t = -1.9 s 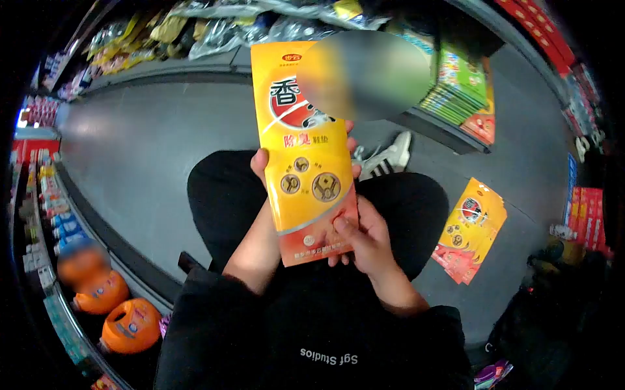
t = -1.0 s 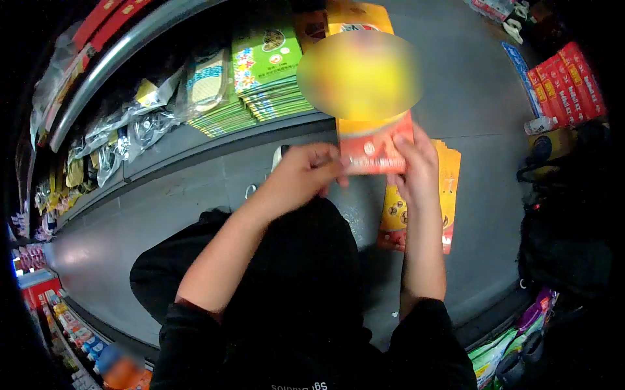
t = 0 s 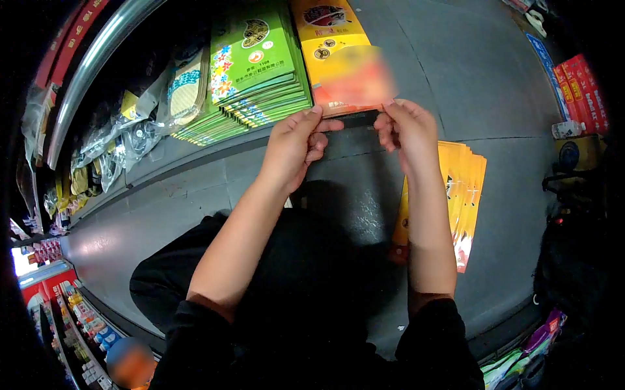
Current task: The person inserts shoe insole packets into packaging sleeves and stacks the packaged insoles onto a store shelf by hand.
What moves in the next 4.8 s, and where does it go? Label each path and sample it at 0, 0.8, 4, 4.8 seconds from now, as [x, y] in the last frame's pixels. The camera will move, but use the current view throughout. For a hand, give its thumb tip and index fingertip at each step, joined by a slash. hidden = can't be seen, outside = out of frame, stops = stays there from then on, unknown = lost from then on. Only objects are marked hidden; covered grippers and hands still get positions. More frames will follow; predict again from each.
bunch of yellow and red insole packages: [337, 49] [333, 49] [332, 64] [332, 64]
bunch of yellow and red insole packages: [406, 203] [406, 203] [406, 203] [422, 202]

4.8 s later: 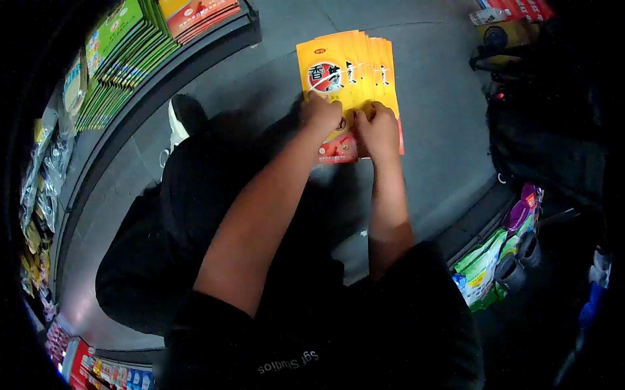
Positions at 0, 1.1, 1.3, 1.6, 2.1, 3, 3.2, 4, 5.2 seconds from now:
bunch of yellow and red insole packages: [329, 96] [314, 66] [311, 61] [290, 66] [209, 95] [117, 229] [130, 222] [139, 216] [118, 189]
left hand: [337, 102]/[323, 98] [276, 39]/[281, 11] [253, 59]/[258, 30] [233, 57]/[237, 32] [164, 178]/[54, 124] [70, 311]/[57, 260] [66, 285]/[66, 241] [69, 260]/[77, 229] [78, 245]/[79, 230]
right hand: [361, 112]/[370, 109] [301, 100]/[302, 88] [276, 93]/[282, 71] [271, 90]/[274, 75] [208, 109]/[172, 79] [120, 296]/[78, 253] [120, 287]/[88, 245] [127, 286]/[96, 238] [73, 213]/[79, 235]

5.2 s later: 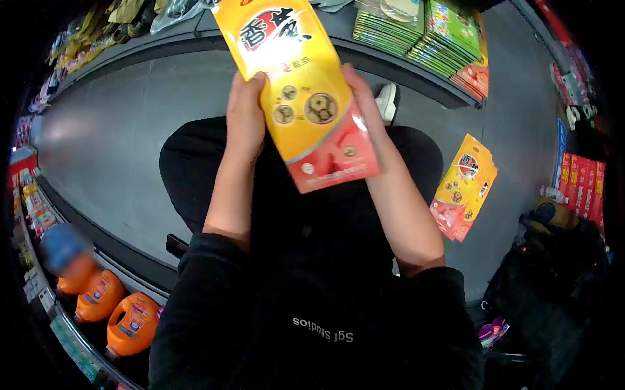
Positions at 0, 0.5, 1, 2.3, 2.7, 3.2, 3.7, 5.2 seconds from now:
bunch of yellow and red insole packages: [295, 83] [302, 58] [276, 61] [310, 59] [311, 57] [310, 56] [304, 55] [485, 74]
left hand: [258, 72]/[265, 63] [274, 48]/[274, 33] [252, 57]/[266, 37] [259, 63]/[293, 41] [260, 62]/[287, 39] [267, 56]/[294, 40] [293, 48]/[292, 34] [481, 108]/[476, 114]
right hand: [353, 63]/[299, 72] [412, 119]/[380, 109] [421, 129]/[390, 99] [395, 129]/[373, 104] [405, 128]/[376, 100] [397, 132]/[381, 113] [399, 132]/[388, 114] [508, 121]/[497, 114]

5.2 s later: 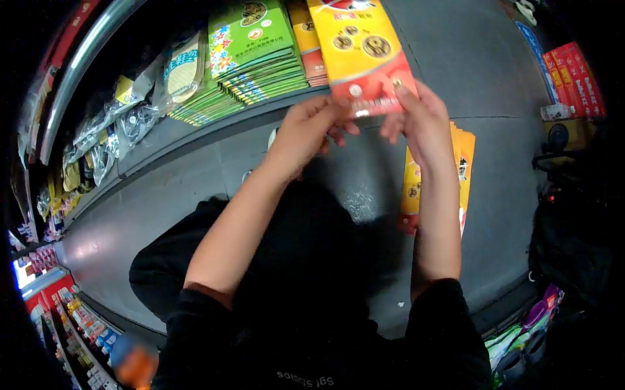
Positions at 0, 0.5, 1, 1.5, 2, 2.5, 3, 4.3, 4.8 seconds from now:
bunch of yellow and red insole packages: [359, 39] [326, 22] [324, 23] [324, 25] [322, 24] [325, 34] stops
yellow insole package with red back: [420, 178] [420, 178] [420, 178] [420, 178] [420, 178] [420, 178] [426, 178] [406, 166] [383, 171]
yellow insole package with red back: hidden hidden hidden hidden hidden hidden hidden [425, 188] [410, 277]
left hand: [343, 101]/[352, 109] [312, 71]/[325, 84] [307, 69]/[323, 82] [307, 73]/[321, 87] [307, 78]/[322, 86] [342, 137]/[346, 133] [354, 159]/[356, 151] [415, 182]/[419, 169] [378, 180]/[375, 147]
right hand: [402, 83]/[388, 83] [364, 47]/[358, 54] [379, 57]/[377, 56] [376, 59]/[374, 59] [378, 65]/[376, 65] [371, 164]/[368, 161] [423, 194]/[450, 189] [408, 191]/[422, 180] [365, 230]/[417, 188]

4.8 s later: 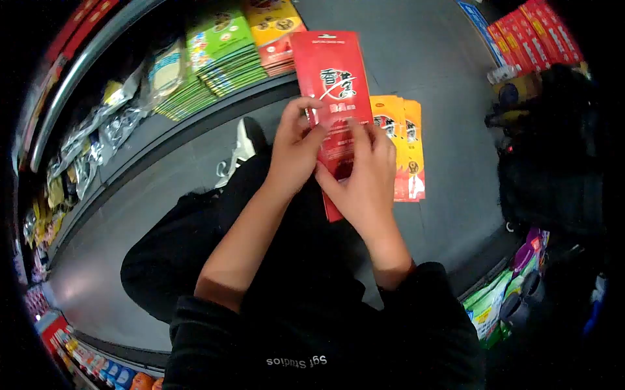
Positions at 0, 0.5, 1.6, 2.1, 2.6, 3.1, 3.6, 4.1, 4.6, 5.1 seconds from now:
yellow insole package with red back: [332, 125] [161, 203] [141, 233] [151, 233] [145, 233] [141, 258] [147, 242] [147, 247] [146, 248] [143, 256]
yellow insole package with red back: [340, 122] [162, 200] [90, 279] [244, 193] [251, 237] [251, 237] [251, 237] hidden hidden hidden
left hand: [327, 126]/[321, 102] [186, 179]/[194, 151] [169, 218]/[168, 189] [182, 228]/[172, 208] [182, 238]/[169, 219] [184, 253]/[172, 229] [185, 241]/[176, 214] [175, 219]/[152, 200] [172, 215]/[154, 202] [171, 216]/[163, 208]
right hand: [325, 166]/[357, 124] [214, 226]/[244, 147] [198, 231]/[210, 170] [333, 178]/[350, 146] [343, 171]/[354, 150] [178, 187]/[153, 164] [178, 173]/[167, 155] [175, 179]/[165, 165] [169, 181]/[156, 171] [167, 218]/[151, 196]

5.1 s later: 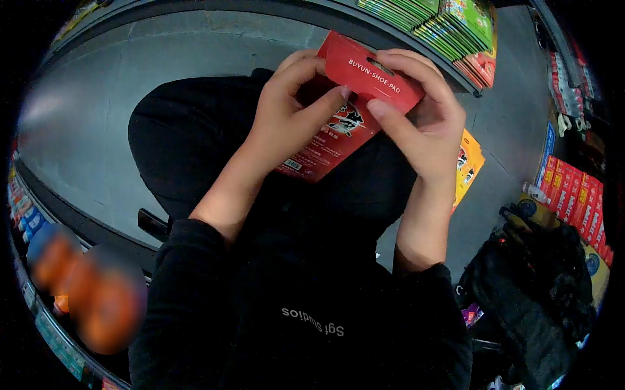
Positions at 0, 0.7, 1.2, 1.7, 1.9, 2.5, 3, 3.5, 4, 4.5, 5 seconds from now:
yellow insole package with red back: [342, 119] [335, 129] [331, 131] [330, 133] [333, 133] [334, 135] [334, 136] [331, 134] [330, 133] [321, 137] [321, 131]
left hand: [343, 92]/[338, 72] [348, 105]/[349, 81] [341, 114]/[346, 98] [343, 98]/[339, 91] [347, 99]/[343, 92] [349, 103]/[343, 95] [351, 97]/[343, 93] [350, 94]/[344, 93] [345, 93]/[342, 94] [321, 87]/[313, 72] [320, 74]/[312, 62]
right hand: [379, 100]/[391, 61] [378, 93]/[380, 88] [379, 82]/[379, 86] [370, 83]/[368, 82] [373, 84]/[369, 82] [376, 88]/[373, 91] [375, 81]/[368, 87] [372, 82]/[366, 84] [366, 85]/[365, 83] [358, 90]/[363, 87] [373, 81]/[365, 82]

